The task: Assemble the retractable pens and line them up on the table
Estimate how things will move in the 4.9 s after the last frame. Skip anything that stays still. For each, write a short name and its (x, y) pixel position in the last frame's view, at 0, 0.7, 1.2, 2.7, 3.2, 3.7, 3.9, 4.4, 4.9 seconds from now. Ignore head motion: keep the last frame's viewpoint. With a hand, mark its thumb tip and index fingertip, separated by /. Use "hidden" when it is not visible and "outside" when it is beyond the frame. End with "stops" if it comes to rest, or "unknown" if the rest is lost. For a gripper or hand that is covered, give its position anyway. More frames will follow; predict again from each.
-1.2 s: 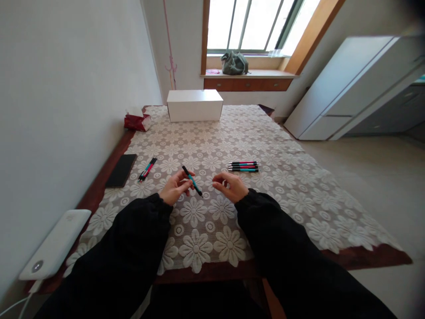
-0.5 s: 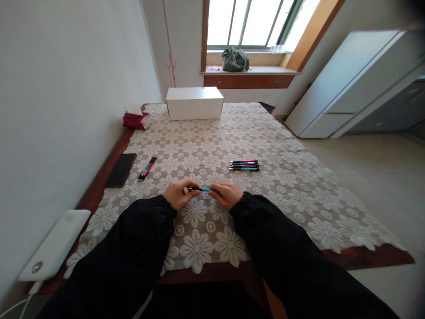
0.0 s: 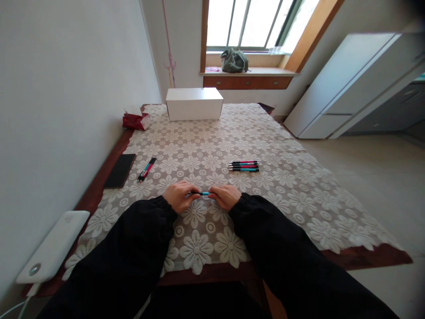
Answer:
teal and black retractable pen: (204, 193) (204, 191) (204, 194) (211, 190) (214, 186) (216, 184) (217, 184) (217, 186) (220, 184)
black pen grip section: (196, 193) (196, 191) (195, 194) (196, 190) (190, 185) (191, 183) (192, 184) (194, 186) (191, 183)
left hand: (199, 196)/(199, 195) (199, 195)/(198, 193) (201, 196)/(199, 196) (197, 190)/(196, 191) (191, 186)/(194, 186) (190, 185)/(196, 185) (191, 185)/(195, 185) (194, 188)/(199, 188) (188, 186)/(194, 184)
right hand: (208, 195)/(210, 196) (208, 194)/(208, 193) (206, 197)/(207, 195) (209, 192)/(207, 192) (215, 187)/(211, 187) (217, 186)/(213, 186) (217, 188)/(214, 186) (213, 187)/(212, 189) (217, 184)/(216, 186)

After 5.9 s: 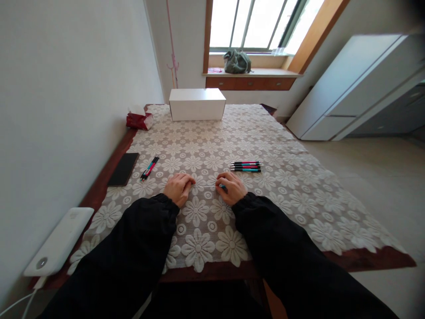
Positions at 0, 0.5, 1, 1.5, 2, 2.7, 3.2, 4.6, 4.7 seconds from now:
left hand: (190, 183)/(194, 186) (195, 190)/(195, 190) (196, 192)/(197, 191) (197, 193)/(196, 193) (195, 193)/(195, 193) (193, 193)/(194, 193) (192, 190)/(193, 190) (189, 189)/(193, 188) (191, 193)/(195, 191)

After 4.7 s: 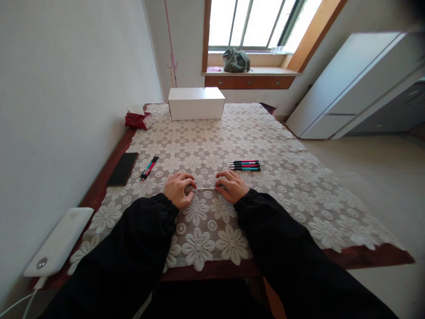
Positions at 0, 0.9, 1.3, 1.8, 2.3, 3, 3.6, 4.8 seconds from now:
black pen grip section: (190, 183) (193, 184) hidden hidden hidden (191, 184) (192, 184) (198, 189)
left hand: (191, 193)/(195, 190) (193, 191)/(194, 192) (196, 192)/(196, 193) (195, 192)/(195, 191) (197, 189)/(197, 189) (192, 186)/(194, 185) (193, 187)/(195, 185) (199, 191)/(200, 189)

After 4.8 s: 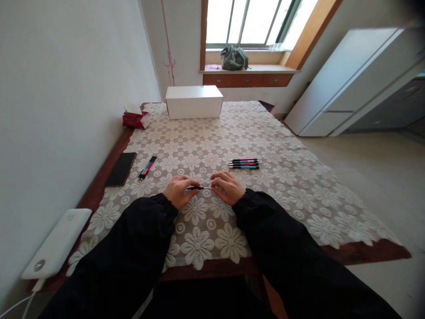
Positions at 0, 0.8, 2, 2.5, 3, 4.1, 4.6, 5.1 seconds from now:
teal and black retractable pen: (216, 186) (215, 191) (217, 182) (215, 184) (205, 189) stops
right hand: (212, 188)/(212, 189) (210, 193)/(212, 196) (220, 184)/(217, 183) (219, 186)/(215, 185) (211, 191)/(206, 189) (210, 193)/(207, 191) stops

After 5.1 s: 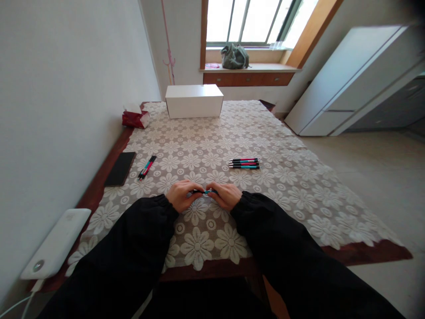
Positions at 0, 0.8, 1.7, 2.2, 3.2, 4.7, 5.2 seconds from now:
teal and black retractable pen: (206, 192) (205, 192) (205, 192) (207, 193) (209, 190) (210, 187) (211, 184)
black pen grip section: (198, 191) (198, 192) (199, 192) (202, 193) (203, 190) (204, 187) (203, 184)
left hand: (202, 195)/(204, 193) (203, 196)/(204, 195) (203, 195)/(204, 194) (202, 192)/(200, 196) (199, 189)/(198, 195) (199, 188)/(199, 188) (199, 187)/(199, 185)
right hand: (208, 195)/(207, 192) (208, 196)/(208, 194) (208, 195)/(207, 194) (207, 194)/(207, 193) (208, 192)/(208, 191) (211, 190)/(211, 189) (212, 186)/(216, 184)

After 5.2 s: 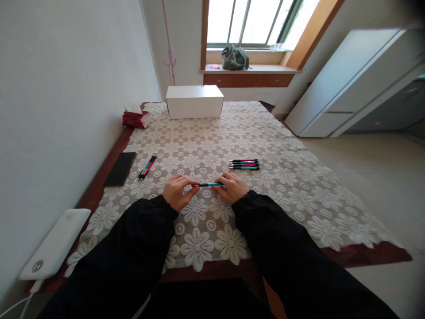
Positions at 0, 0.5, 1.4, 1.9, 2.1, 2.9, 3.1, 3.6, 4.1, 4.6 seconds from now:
teal and black retractable pen: (211, 184) (219, 183) (242, 171) stops
black pen grip section: (203, 184) (216, 178) (233, 170) (235, 170) stops
pink and black retractable pen: (149, 167) (149, 167) (160, 167) (180, 177) (190, 178) (221, 194) (215, 194) (212, 193) (209, 189) (206, 191)
teal and black retractable pen: (147, 167) (147, 167) (157, 166) (178, 176) (187, 177) (186, 173) (189, 180) (193, 179) stops
left hand: (198, 188)/(199, 186) (190, 180)/(190, 173) (158, 170)/(160, 163) (178, 180)/(180, 171) (189, 182)/(187, 175) (181, 181)/(187, 178) (189, 187)/(194, 184) (182, 181)/(187, 183) (190, 183)/(195, 185) (198, 193)/(199, 192)
right hand: (211, 187)/(216, 185) (213, 188)/(214, 188) (242, 175)/(241, 172) (249, 171)/(248, 168) (232, 173)/(233, 173) (213, 182)/(213, 190) (208, 197)/(204, 193) (213, 195)/(208, 191) (212, 192)/(210, 192) (210, 193)/(208, 193)

